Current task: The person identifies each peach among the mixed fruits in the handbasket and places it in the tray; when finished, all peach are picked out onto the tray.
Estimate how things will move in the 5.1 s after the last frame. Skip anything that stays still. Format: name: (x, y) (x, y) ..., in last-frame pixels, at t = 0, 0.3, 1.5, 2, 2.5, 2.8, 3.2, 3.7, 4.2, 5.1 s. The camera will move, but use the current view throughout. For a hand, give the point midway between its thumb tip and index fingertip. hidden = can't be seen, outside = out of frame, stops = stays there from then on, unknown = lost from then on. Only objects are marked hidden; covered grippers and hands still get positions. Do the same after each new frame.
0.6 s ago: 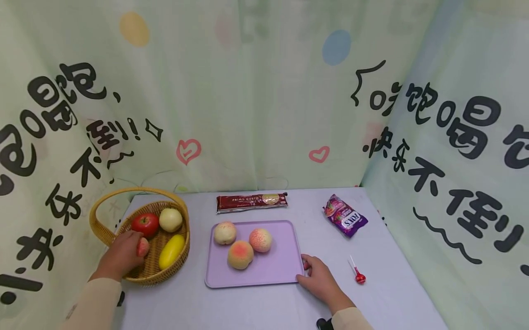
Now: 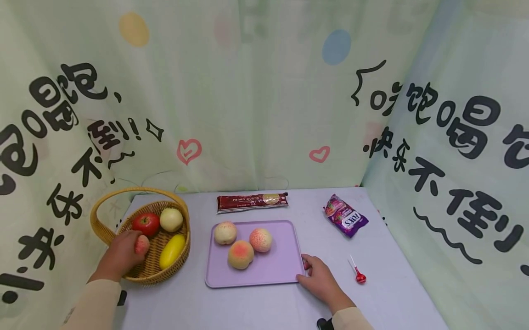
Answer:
pink and cream peach: (141, 245) (139, 243) (137, 234) (148, 230) (166, 225) (179, 228) (204, 232) (235, 246) (252, 254) (263, 260)
left hand: (154, 243) (152, 242) (152, 231) (161, 228) (179, 225) (191, 227) (216, 232) (246, 246) (263, 253) (274, 259)

